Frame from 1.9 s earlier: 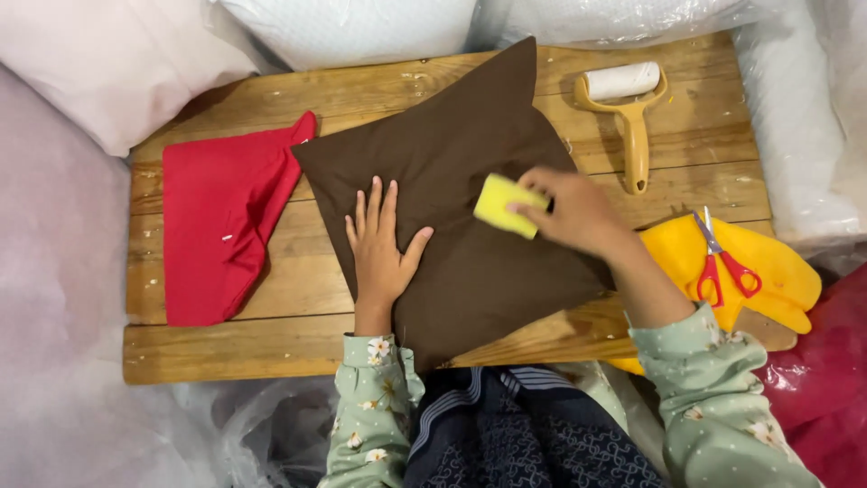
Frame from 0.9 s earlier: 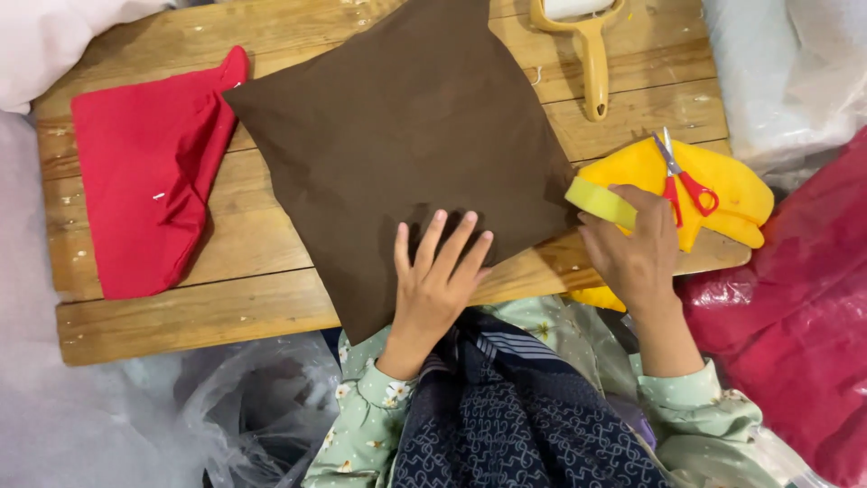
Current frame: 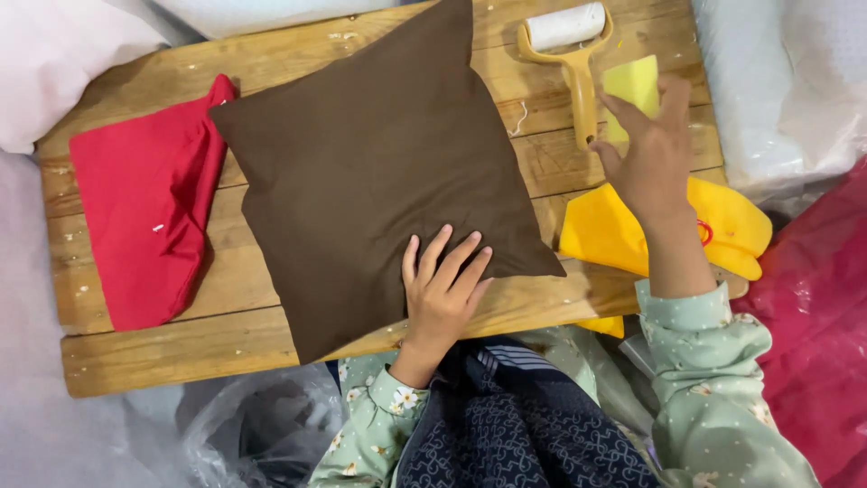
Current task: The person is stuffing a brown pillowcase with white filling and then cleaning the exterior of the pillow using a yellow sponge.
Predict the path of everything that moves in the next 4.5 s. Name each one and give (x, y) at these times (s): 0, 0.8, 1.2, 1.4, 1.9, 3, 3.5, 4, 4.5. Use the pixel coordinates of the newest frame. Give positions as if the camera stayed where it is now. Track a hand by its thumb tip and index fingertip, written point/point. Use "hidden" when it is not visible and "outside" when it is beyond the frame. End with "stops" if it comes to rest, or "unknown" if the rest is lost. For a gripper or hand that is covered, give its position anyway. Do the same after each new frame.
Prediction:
yellow sponge: (631, 95) (527, 120) (771, 50) (741, 67) (776, 54) (794, 211) (745, 229) (649, 234) (603, 259)
loose white thread: (520, 118) (507, 149) (616, 108) (683, 83) hidden hidden hidden hidden hidden
left hand: (489, 270)/(488, 255) (454, 268)/(460, 256) (452, 271)/(460, 259) (465, 275)/(469, 263) (472, 278)/(474, 266) (669, 383)/(693, 389) (613, 397)/(636, 345) (599, 341)/(584, 309) (569, 314)/(571, 318)
right hand: (590, 140)/(606, 110) (553, 147)/(543, 139) (747, 81)/(744, 74) (713, 103)/(714, 88) (750, 81)/(760, 53) (789, 235)/(865, 179) (751, 259)/(806, 192) (661, 252)/(698, 185) (605, 276)/(647, 211)

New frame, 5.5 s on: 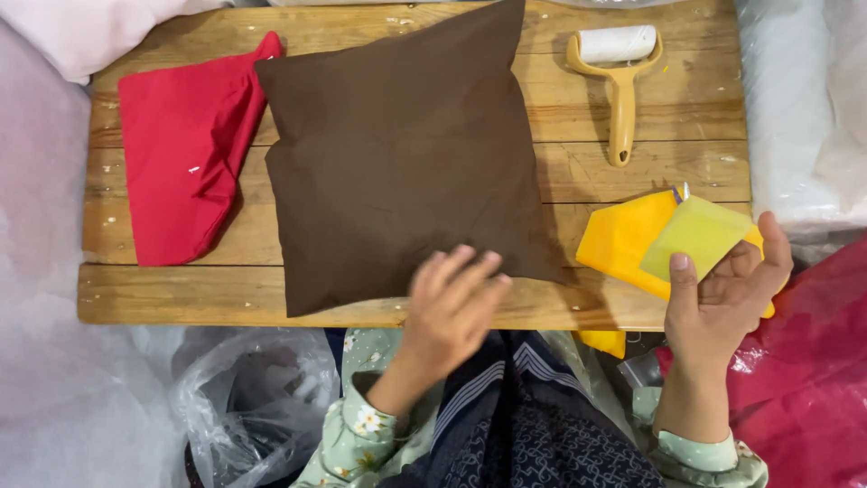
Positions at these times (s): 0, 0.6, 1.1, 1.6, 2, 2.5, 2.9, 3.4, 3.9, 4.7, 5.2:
brown pillow: (404, 169) (438, 147) (426, 158) (422, 153) (438, 165) (445, 168) (445, 169) (445, 176) (436, 189) (444, 189) (446, 187)
yellow sponge: (695, 240) (416, 246) (455, 278) (605, 203) (523, 198) (474, 215) (420, 277) (419, 260) (455, 143) (345, 121) (392, 220)
left hand: (491, 297)/(499, 280) (398, 280)/(364, 235) (448, 298)/(414, 247) (411, 284)/(420, 244) (416, 298)/(428, 266) (413, 298)/(427, 273) (408, 301)/(419, 282) (410, 301)/(422, 289) (399, 293)/(356, 250) (443, 258)/(348, 228) (440, 260)/(348, 228)
right hand: (682, 253)/(764, 220) (414, 264)/(428, 245) (494, 255)/(506, 227) (579, 212)/(595, 193) (523, 212)/(513, 193) (483, 221)/(472, 199) (439, 281)/(420, 264) (446, 269)/(422, 258) (464, 166)/(448, 128) (359, 124)/(333, 106) (399, 217)/(371, 205)

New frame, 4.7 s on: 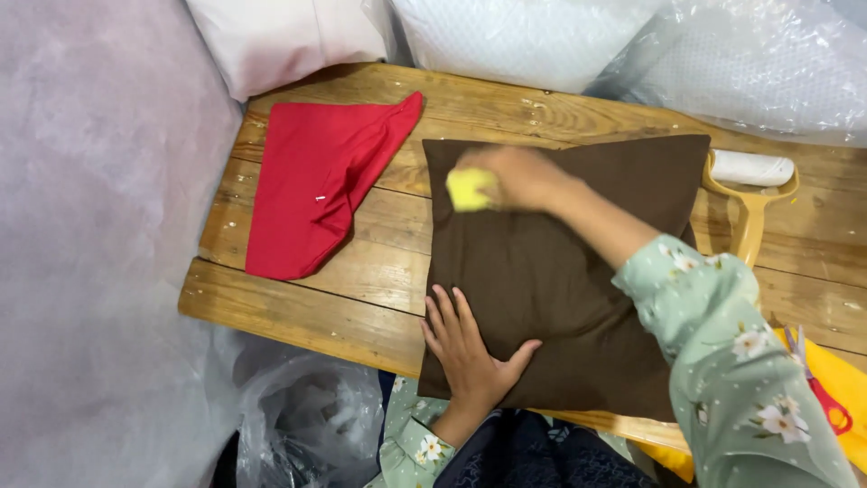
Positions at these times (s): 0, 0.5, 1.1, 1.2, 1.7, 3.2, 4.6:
brown pillow: (558, 274) (561, 273) (560, 271) (562, 272) (559, 269) (668, 388) (548, 287)
yellow sponge: (471, 188) (502, 293) (587, 274) (670, 207) (672, 265) outside (692, 319)
left hand: (539, 339)/(455, 289) (536, 340)/(454, 289) (532, 338)/(451, 288) (531, 336)/(450, 287) (525, 338)/(449, 286) (306, 383)/(315, 339) (587, 368)/(541, 294)
right hand: (484, 194)/(465, 173) (509, 292)/(483, 273) (593, 280)/(590, 248) (668, 217)/(682, 191) (667, 275)/(682, 249) outside (676, 340)/(699, 322)

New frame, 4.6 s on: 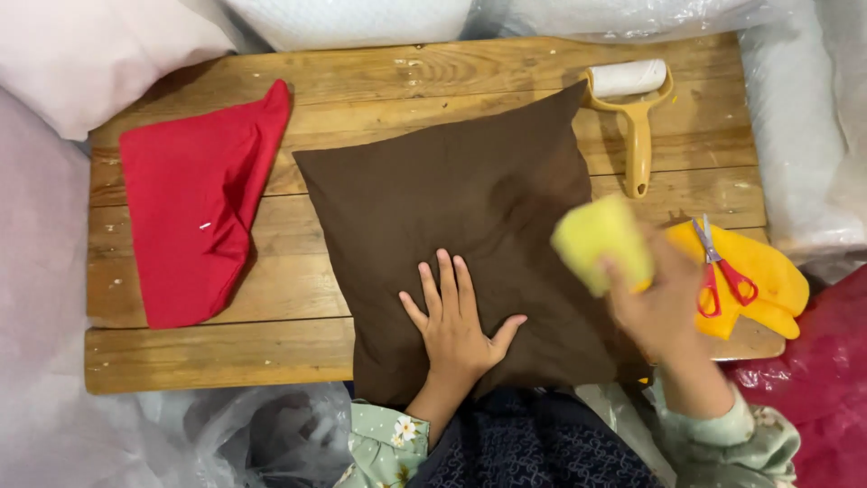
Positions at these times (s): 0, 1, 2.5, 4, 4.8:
brown pillow: (467, 251) (473, 260) (481, 234) (506, 211) (471, 217)
yellow sponge: (601, 245) (574, 179) (661, 180) (427, 233) (644, 76)
left hand: (524, 319)/(460, 260) (519, 363)/(495, 320) (336, 239)/(322, 230) (333, 272)/(319, 255) (302, 265)/(296, 256)
right hand: (592, 270)/(608, 246) (567, 205)/(583, 184) (664, 190)/(666, 192) (454, 232)/(475, 175) (624, 91)/(661, 65)

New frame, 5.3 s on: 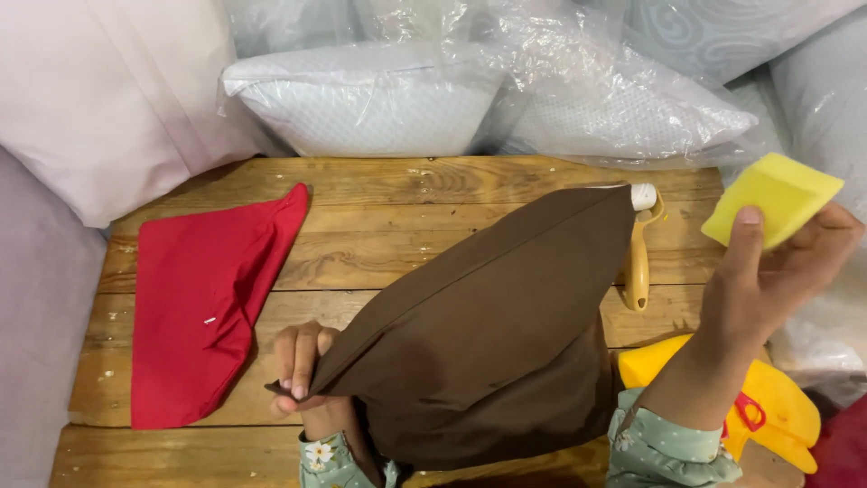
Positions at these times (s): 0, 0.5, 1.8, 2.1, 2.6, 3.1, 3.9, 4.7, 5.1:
brown pillow: (481, 339) (443, 355) (459, 335) (468, 351) (460, 350) (506, 354) (464, 315) (475, 283) (408, 316)
yellow sponge: (772, 203) (560, 244) (621, 312) (685, 312) (658, 257) (631, 403) (630, 221) (471, 360) (752, 280)
left hand: (295, 403)/(287, 386) (422, 398)/(360, 310) (308, 372)/(291, 363) (280, 404)/(271, 407) (269, 379)/(279, 386) (377, 466)/(379, 442) (318, 417)/(305, 398) (314, 339)/(320, 319) (275, 358)/(291, 348)
right hand: (748, 212)/(788, 214) (578, 259)/(548, 236) (636, 318)/(653, 304) (676, 306)/(701, 294) (648, 264)/(668, 260) (625, 428)/(616, 391) (618, 239)/(633, 232) (497, 352)/(509, 315) (764, 278)/(771, 247)

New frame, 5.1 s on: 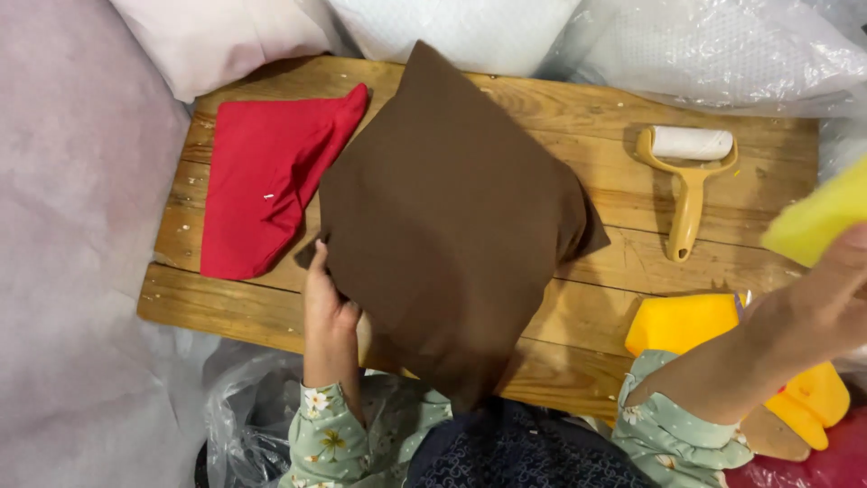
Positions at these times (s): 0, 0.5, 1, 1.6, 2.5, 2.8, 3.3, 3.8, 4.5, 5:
brown pillow: (447, 228) (437, 230) (435, 233) (434, 230) (435, 243) (402, 261) (496, 288) (554, 283) (526, 299) (518, 294)
yellow sponge: (824, 217) (457, 306) (491, 258) (454, 291) (607, 180) (529, 279) (700, 346) (690, 318) (604, 223) (640, 201)
left hand: (322, 239)/(336, 236) (487, 318)/(426, 255) (497, 355)/(421, 280) (490, 354)/(419, 282) (433, 366)/(396, 283) (484, 431)/(485, 314) (432, 387)/(439, 371) (435, 387)/(352, 348) (399, 363)/(393, 363) (412, 336)/(403, 337)
right hand: (839, 212)/(860, 185) (469, 314)/(480, 284) (498, 276)/(512, 252) (460, 284)/(469, 261) (607, 185)/(614, 189) (539, 280)/(524, 276) (704, 367)/(653, 309) (684, 336)/(694, 284) (600, 233)/(631, 225) (625, 212)/(662, 241)

